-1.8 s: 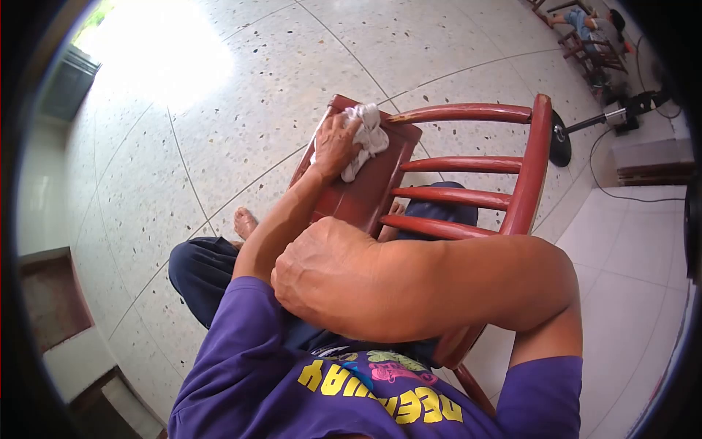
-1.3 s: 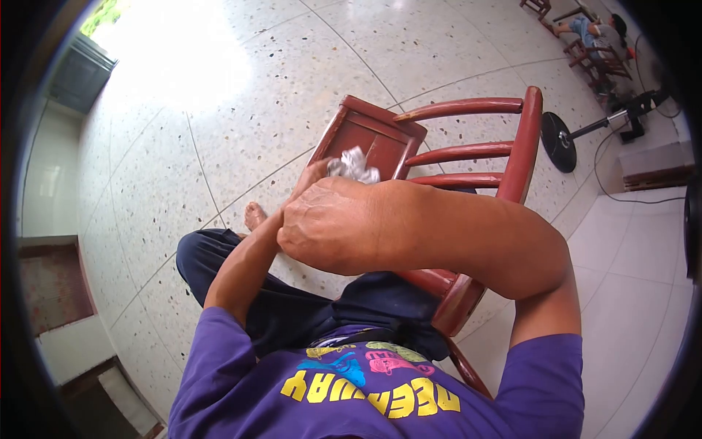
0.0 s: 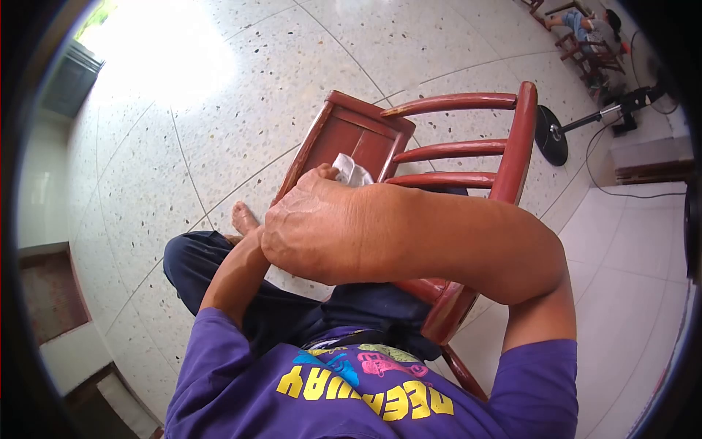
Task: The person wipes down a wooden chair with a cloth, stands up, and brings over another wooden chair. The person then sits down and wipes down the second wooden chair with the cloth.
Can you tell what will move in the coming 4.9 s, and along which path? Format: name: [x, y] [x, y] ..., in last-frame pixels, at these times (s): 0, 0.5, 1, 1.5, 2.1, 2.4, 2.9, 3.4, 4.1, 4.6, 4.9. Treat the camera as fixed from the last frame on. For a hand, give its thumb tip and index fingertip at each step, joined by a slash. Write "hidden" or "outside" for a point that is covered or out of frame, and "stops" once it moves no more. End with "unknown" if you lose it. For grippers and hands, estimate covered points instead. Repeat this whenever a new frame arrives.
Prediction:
white and navy cloth: [350, 171] [391, 144] [390, 145] [372, 159] [330, 190] [329, 190] [336, 161] [358, 181] [318, 165] [307, 170] [294, 186]
left hand: [346, 196]/[341, 177] [382, 142]/[386, 107] [383, 148]/[393, 108] [362, 166]/[366, 143] [324, 201]/[328, 169] [325, 199]/[325, 168] [339, 132]/[335, 112] [372, 153]/[381, 143] [320, 192]/[325, 183] [282, 177]/[290, 159] [295, 202]/[294, 186]
right hand: [312, 262]/[292, 243] [318, 262]/[303, 242] [318, 258]/[314, 250] [305, 253]/[295, 240] [173, 421]/[120, 386] outside [293, 264]/[293, 255] [314, 272]/[313, 261] [298, 290]/[287, 284] [280, 324]/[259, 322] [251, 315]/[224, 314]

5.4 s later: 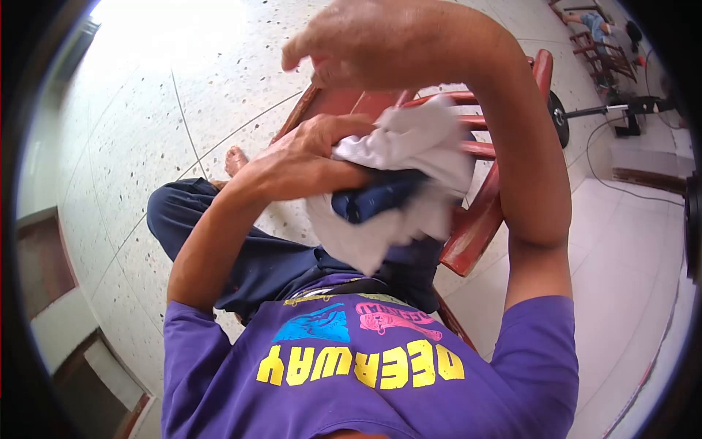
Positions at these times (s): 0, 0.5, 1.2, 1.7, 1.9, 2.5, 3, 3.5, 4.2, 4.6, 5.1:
red-brown wooden chair: [408, 101] [408, 101] [408, 101] [408, 101] [408, 101] [408, 101] [295, 92] [266, 89] [257, 77] [287, 80] [302, 80]
white and navy cloth: [397, 181] [355, 162] [337, 155] outside [602, 109] [635, 191] outside [308, 60] [300, 109] [368, 49] outside
left hand: [371, 182]/[384, 147] [341, 176]/[351, 153] [351, 153]/[355, 153] unknown
right hand: [347, 87]/[335, 75] [331, 31]/[311, 16] [334, 71]/[316, 51] unknown

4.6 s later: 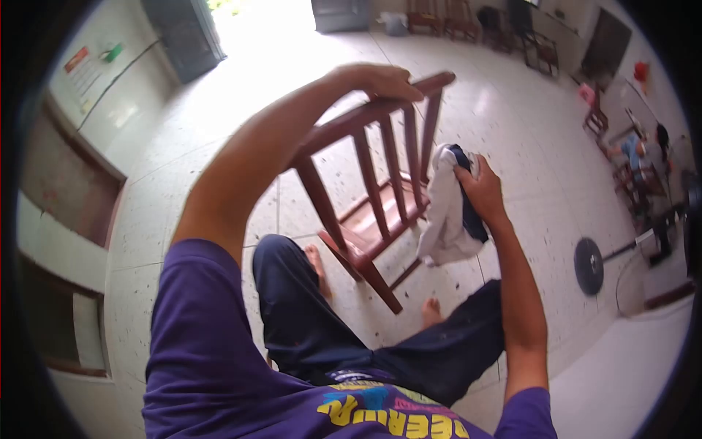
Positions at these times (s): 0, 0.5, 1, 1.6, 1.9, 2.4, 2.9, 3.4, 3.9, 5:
red-brown wooden chair: [389, 214] [405, 218] [422, 212] [400, 219] [402, 200] [391, 189] [396, 203] stops
white and navy cloth: [450, 209] [473, 168] [440, 210] [425, 220] [395, 258] [406, 240] [449, 221] [449, 216] [441, 218] [441, 220]
left hand: [420, 101]/[404, 90] [450, 114]/[437, 109] [463, 122]/[433, 99] [440, 111]/[419, 97] [425, 103]/[407, 96] [383, 92]/[372, 87] [414, 95]/[400, 90] [441, 102]/[423, 97] stops
right hand: [456, 169]/[464, 163] [510, 145]/[506, 142] [451, 189]/[462, 178] [433, 209]/[450, 191] [393, 251]/[382, 239] [406, 220]/[397, 218] [465, 185]/[448, 184] [473, 185]/[456, 187] [464, 187]/[450, 187] [463, 190]/[451, 188]

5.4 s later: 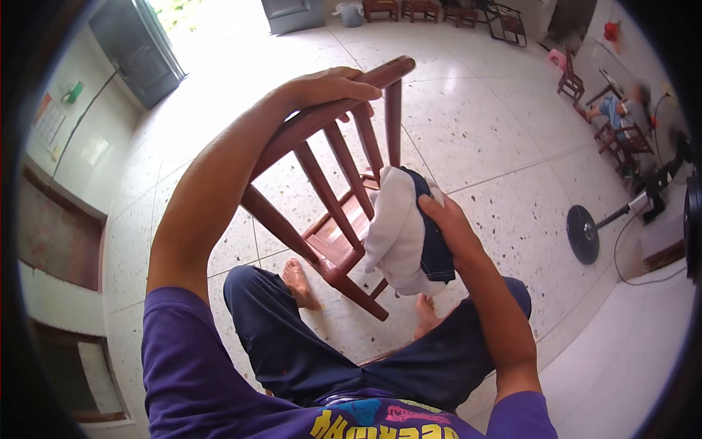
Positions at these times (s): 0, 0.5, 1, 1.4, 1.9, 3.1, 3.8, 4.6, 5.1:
red-brown wooden chair: [356, 224] [352, 224] [354, 224] [355, 224] [352, 225] [352, 226] [353, 227] [335, 224] [344, 225]
white and navy cloth: [406, 230] [403, 232] [402, 231] [403, 233] [402, 234] [403, 235] [403, 236] [375, 161] [391, 205]
left hand: [381, 98]/[369, 94] [384, 97]/[366, 93] [382, 97]/[368, 94] [383, 97]/[365, 94] [380, 97]/[363, 96] [382, 99]/[366, 96] [385, 99]/[369, 96] [395, 90]/[384, 99] [399, 91]/[383, 98]
right hand: [426, 196]/[415, 188] [416, 198]/[404, 188] [416, 201]/[406, 193] [416, 201]/[405, 193] [415, 199]/[404, 193] [416, 198]/[405, 193] [417, 199]/[405, 194] [370, 150]/[405, 121] [385, 204]/[393, 189]

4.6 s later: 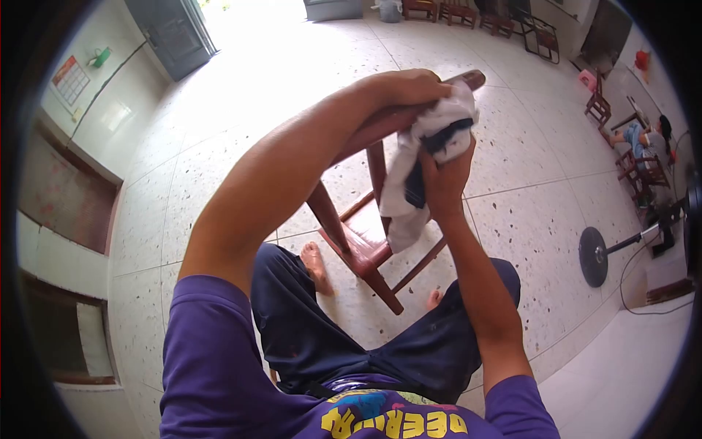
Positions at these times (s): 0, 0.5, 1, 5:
red-brown wooden chair: [376, 214] [389, 217] [387, 215] [420, 231]
white and navy cloth: [426, 159] [427, 203] [417, 196] [393, 291]
left hand: [452, 95]/[437, 101] [461, 98]/[438, 101] [462, 101]/[438, 98] [470, 121]/[453, 110]
right hand: [423, 148]/[458, 126] [421, 201]/[429, 188] [422, 190]/[428, 176] [396, 288]/[393, 282]

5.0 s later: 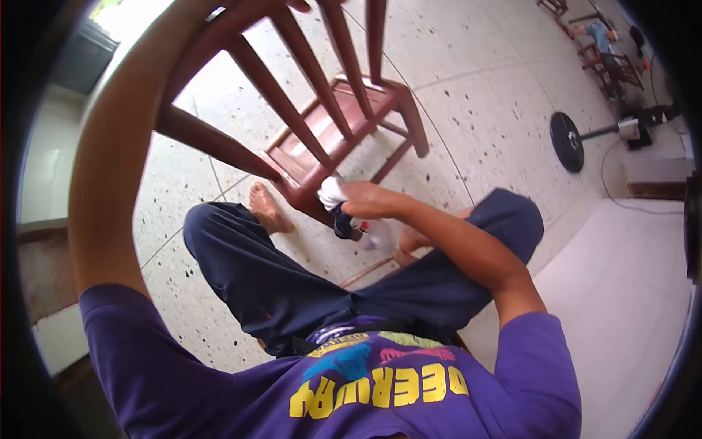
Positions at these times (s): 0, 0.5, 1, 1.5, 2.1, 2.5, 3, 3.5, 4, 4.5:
red-brown wooden chair: [338, 137] [312, 151] [311, 144] [320, 139] [278, 116] [309, 105] [320, 118] [319, 102] [269, 94] [306, 113]
white and navy cloth: [344, 213] [372, 74] [365, 48] [359, 145] [329, 124] [313, 170] [289, 158] [283, 200] [340, 84] [355, 127]
right hand: [346, 209]/[341, 202] [391, 94]/[395, 88] [358, 51]/[355, 41] [344, 129]/[353, 130] [307, 135]/[306, 117] [316, 164]/[327, 161] [278, 185]/[274, 171] [301, 168]/[298, 164] [371, 61]/[371, 41] [380, 109]/[382, 108]

